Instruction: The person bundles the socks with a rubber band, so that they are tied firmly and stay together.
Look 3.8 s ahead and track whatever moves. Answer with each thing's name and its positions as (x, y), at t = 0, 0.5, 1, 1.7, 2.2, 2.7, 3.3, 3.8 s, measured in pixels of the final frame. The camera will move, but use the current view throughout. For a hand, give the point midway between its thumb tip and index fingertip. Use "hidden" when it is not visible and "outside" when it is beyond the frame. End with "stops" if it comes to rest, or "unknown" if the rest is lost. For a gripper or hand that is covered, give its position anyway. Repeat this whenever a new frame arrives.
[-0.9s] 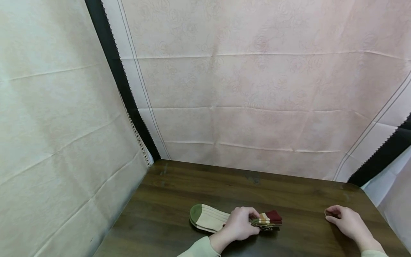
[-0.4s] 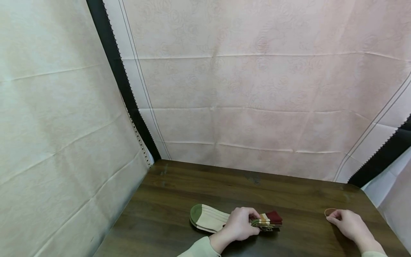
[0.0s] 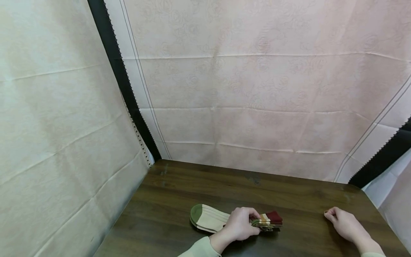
thin tan rubber band: (326, 213) (302, 222) (284, 223) (272, 224) (262, 224) (257, 216) (255, 226) (258, 222)
left hand: (259, 226) (259, 226) (259, 226) (259, 228) (259, 224) (248, 202) (251, 208) (243, 202)
right hand: (325, 215) (297, 203) (283, 216) (263, 218) (256, 219) (261, 221) (252, 225) (263, 238)

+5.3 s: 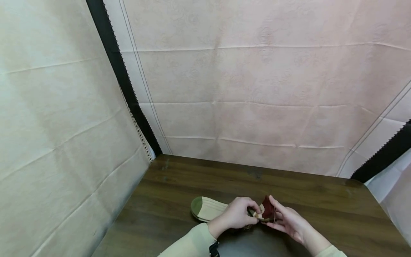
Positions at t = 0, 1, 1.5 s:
left hand: (257, 216) (249, 225) (249, 225)
right hand: (267, 202) (265, 209) (261, 211)

